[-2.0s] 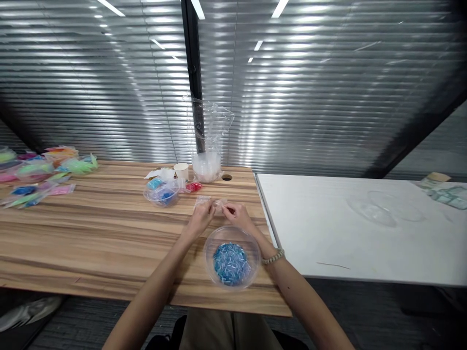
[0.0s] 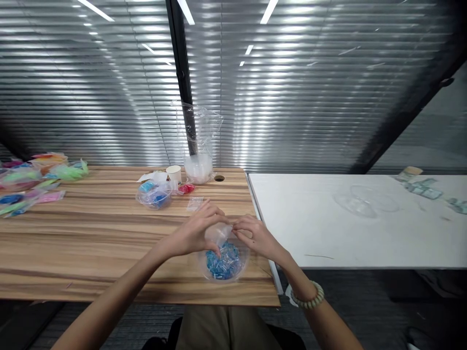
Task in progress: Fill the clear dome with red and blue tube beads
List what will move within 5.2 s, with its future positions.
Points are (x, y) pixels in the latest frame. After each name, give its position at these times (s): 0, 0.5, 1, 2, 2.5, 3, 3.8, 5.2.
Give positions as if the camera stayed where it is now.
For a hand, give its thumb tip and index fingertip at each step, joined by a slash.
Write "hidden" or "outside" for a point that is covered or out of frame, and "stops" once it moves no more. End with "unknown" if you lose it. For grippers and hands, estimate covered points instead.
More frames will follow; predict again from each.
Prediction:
small clear bag of pale beads: (218, 234) (201, 211) (191, 212) (178, 211) (184, 214) stops
small clear bag of red tube beads: (186, 189) (186, 189) (186, 189) (182, 187) (193, 198) (211, 203) stops
left hand: (222, 253)/(232, 227) (199, 216)/(204, 197) (188, 204)/(192, 203) (183, 205)/(179, 204) (190, 204)/(185, 192) (209, 204)/(214, 197) (211, 205)/(214, 204) (207, 205)/(210, 206)
right hand: (236, 232)/(229, 233) (237, 228)/(231, 230) (239, 215)/(236, 217) (184, 196)/(180, 193) (199, 192)/(199, 192) (215, 196)/(210, 204) (213, 200)/(210, 207) (213, 207)/(212, 213)

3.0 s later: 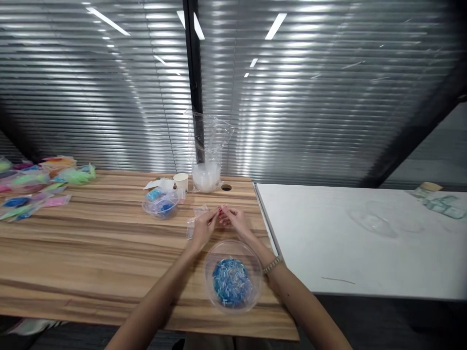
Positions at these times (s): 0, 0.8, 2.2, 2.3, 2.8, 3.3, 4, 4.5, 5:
small clear bag of red tube beads: (221, 215) (222, 218) (221, 216) (218, 216) (218, 221) (222, 224) (228, 248) (232, 260) (228, 260)
left hand: (218, 215)/(222, 208) (219, 216)/(223, 215) (215, 216)/(218, 217) (213, 214)/(215, 215) (223, 233)/(223, 210) (230, 239)/(228, 211) (234, 273)/(237, 244) (231, 281)/(242, 255) (232, 280)/(237, 259)
right hand: (224, 206)/(218, 214) (222, 211)/(219, 218) (221, 219)/(220, 224) (221, 220)/(221, 226) (224, 217)/(225, 225) (229, 221)/(230, 228) (240, 255)/(234, 258) (251, 268)/(241, 267) (256, 268)/(246, 264)

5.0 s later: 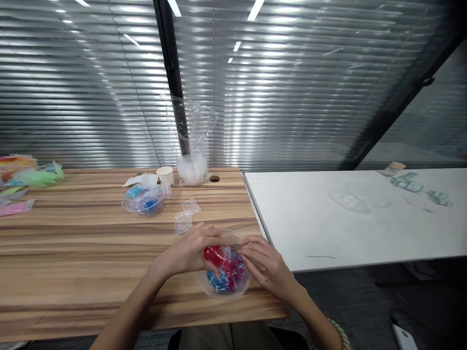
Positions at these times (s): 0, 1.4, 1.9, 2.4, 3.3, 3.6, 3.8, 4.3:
left hand: (223, 272)/(227, 250) (220, 260)/(217, 251) (219, 263)/(221, 246) (219, 261)/(222, 243) (215, 256)/(222, 242) (215, 253)/(221, 243) (217, 253)/(219, 249) (219, 257)/(222, 249)

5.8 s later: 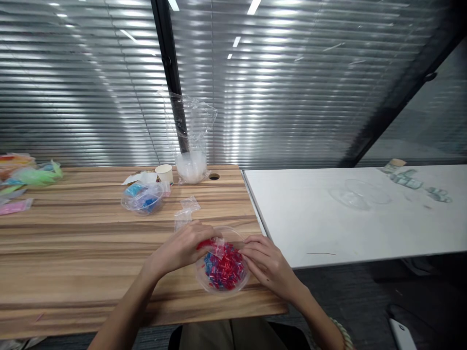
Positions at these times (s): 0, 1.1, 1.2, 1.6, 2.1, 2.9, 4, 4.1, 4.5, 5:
small clear bag of red tube beads: (210, 245) (208, 244) (207, 245) (206, 246) (207, 248) (222, 238) (223, 243) stops
left hand: (215, 247)/(222, 240) (214, 244)/(214, 247) (213, 244)/(213, 248) (212, 244)/(221, 247) (212, 244)/(219, 248) (223, 240)/(222, 230) (225, 261)/(215, 253) (223, 256)/(215, 248) (219, 244)/(217, 242) (218, 241)/(216, 243)
right hand: (247, 259)/(236, 254) (245, 258)/(235, 254) (245, 258)/(235, 254) (246, 258)/(236, 255) (246, 258)/(236, 255) (227, 244)/(224, 236) (232, 249)/(227, 235) (231, 252)/(231, 236) (229, 255)/(232, 254) (231, 253)/(230, 258)

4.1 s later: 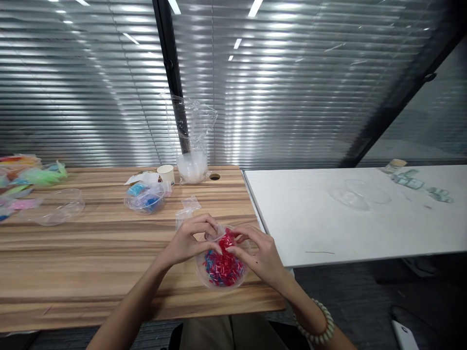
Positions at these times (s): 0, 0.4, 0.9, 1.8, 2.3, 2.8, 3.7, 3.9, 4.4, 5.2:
small clear bag of red tube beads: (224, 239) (224, 240) (222, 241) (222, 253) (222, 250) (221, 253) (225, 252) (224, 252) (224, 254) (224, 250)
left hand: (222, 252)/(215, 244) (219, 241)/(217, 239) (218, 239)/(216, 240) (221, 242)/(220, 244) (221, 237)/(220, 240) (223, 241)/(221, 246) (221, 236)/(220, 241) (222, 238)/(220, 245) (223, 238)/(226, 242) (219, 233)/(214, 239)
right hand: (230, 248)/(230, 234) (229, 251)/(232, 251) (230, 250)/(230, 255) (232, 245)/(229, 239) (229, 239)/(226, 246) (230, 243)/(227, 250) (237, 240)/(235, 248) (234, 242)/(230, 247) (233, 241)/(231, 248) (238, 241)/(242, 254)

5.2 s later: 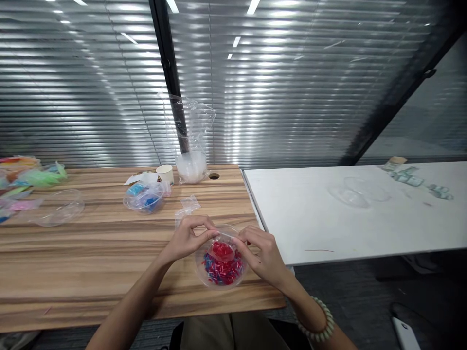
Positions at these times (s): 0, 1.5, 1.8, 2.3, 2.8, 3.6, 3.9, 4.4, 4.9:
left hand: (218, 232)/(213, 239) (215, 235)/(215, 238) (215, 234)/(214, 237) (223, 243)/(224, 247) (219, 243)/(219, 247) (213, 233)/(213, 236) (220, 243)/(218, 246) (221, 244)/(220, 247) (216, 238)/(216, 242)
right hand: (237, 241)/(240, 253) (239, 247)/(238, 258) (239, 248)/(236, 257) (231, 246)/(228, 255) (230, 248)/(236, 262) (231, 246)/(237, 262) (229, 247)/(223, 251) (229, 247)/(225, 254) (237, 250)/(232, 256)

